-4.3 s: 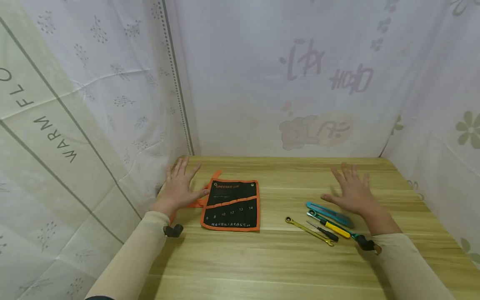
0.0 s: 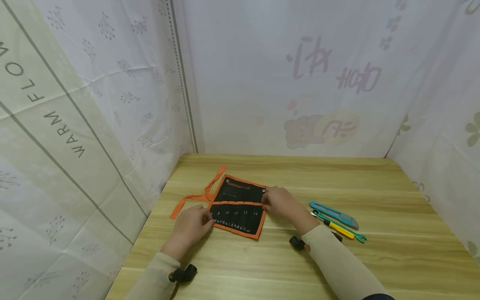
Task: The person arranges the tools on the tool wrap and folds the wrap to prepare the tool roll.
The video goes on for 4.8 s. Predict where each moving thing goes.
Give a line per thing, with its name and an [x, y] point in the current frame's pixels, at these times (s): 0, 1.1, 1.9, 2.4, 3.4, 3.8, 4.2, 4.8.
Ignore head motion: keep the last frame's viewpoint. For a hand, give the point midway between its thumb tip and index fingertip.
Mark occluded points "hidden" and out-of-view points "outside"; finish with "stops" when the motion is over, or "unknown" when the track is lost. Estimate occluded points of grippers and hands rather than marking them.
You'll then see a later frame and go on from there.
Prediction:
black and orange tool wrap: [239, 207] [244, 219] [245, 219] [248, 224] [251, 225] stops
left hand: [205, 224] [206, 219] [214, 230] [216, 229] [219, 219] [219, 219] [220, 219] [232, 225]
right hand: [257, 208] [263, 233] [269, 218] [275, 231] [273, 248] [273, 249] [272, 246] [278, 231]

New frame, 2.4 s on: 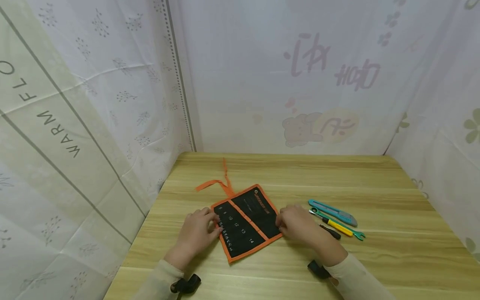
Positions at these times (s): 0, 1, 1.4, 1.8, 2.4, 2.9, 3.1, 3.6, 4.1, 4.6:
left hand: [214, 228] [218, 218] [217, 218] [219, 218] [230, 224] [243, 233] [248, 238] [257, 246] [259, 249] [257, 251]
right hand: [273, 230] [272, 246] [271, 247] [271, 245] [276, 230] [285, 218] [291, 212] [305, 203] [318, 199] [330, 198]

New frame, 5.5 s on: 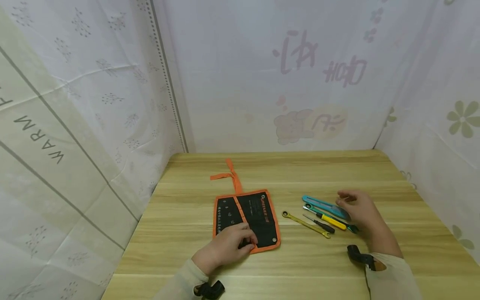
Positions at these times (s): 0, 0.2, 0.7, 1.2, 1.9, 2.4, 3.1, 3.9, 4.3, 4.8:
blue utility knife: [325, 208] [325, 208] [326, 207] [327, 207] [327, 201] [319, 196] [298, 207] [293, 221] [291, 224] [290, 228]
right hand: [333, 198] [330, 204] [328, 208] [327, 210] [328, 206] [321, 200] [297, 210] [290, 221] [289, 224] [286, 228]

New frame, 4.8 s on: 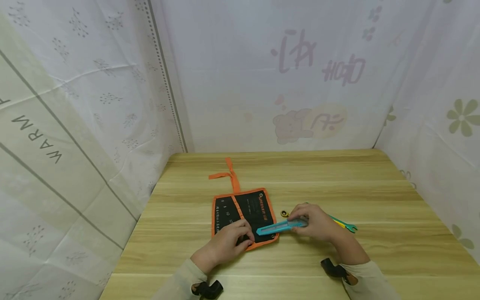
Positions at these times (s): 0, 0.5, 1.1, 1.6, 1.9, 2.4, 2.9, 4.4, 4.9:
blue utility knife: [282, 227] [279, 230] [275, 233] [272, 235] [270, 235] [269, 235] [267, 236] stops
right hand: [284, 227] [280, 230] [275, 234] [272, 237] [278, 234] [281, 234] [279, 236] [270, 238] [268, 237]

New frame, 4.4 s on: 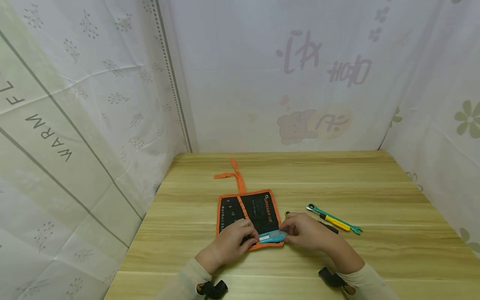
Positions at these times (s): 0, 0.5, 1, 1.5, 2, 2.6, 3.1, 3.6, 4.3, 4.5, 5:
left hand: [253, 243] [253, 243] [253, 243] [253, 243] [253, 243] [253, 243] [253, 243] [253, 244] [249, 236] [247, 235] [246, 233]
right hand: [275, 238] [273, 238] [269, 239] [265, 241] [261, 243] [259, 242] [260, 243] [262, 241] [276, 226] [281, 223] [299, 214]

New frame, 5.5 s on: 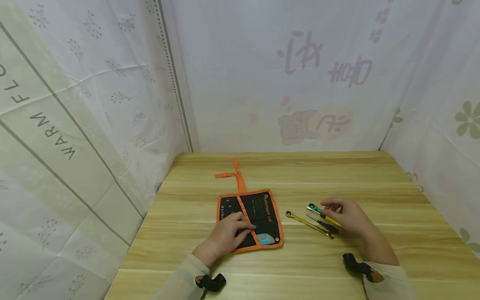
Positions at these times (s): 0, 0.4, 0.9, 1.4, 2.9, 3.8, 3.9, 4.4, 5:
green ratchet wrench: [321, 212] [321, 212] [321, 212] [334, 219] [334, 211] [335, 211] [335, 211] [335, 211] [330, 210]
right hand: [317, 209] [333, 208] [338, 219] [336, 222] [336, 216] [334, 215] [334, 216] [334, 214] [329, 211]

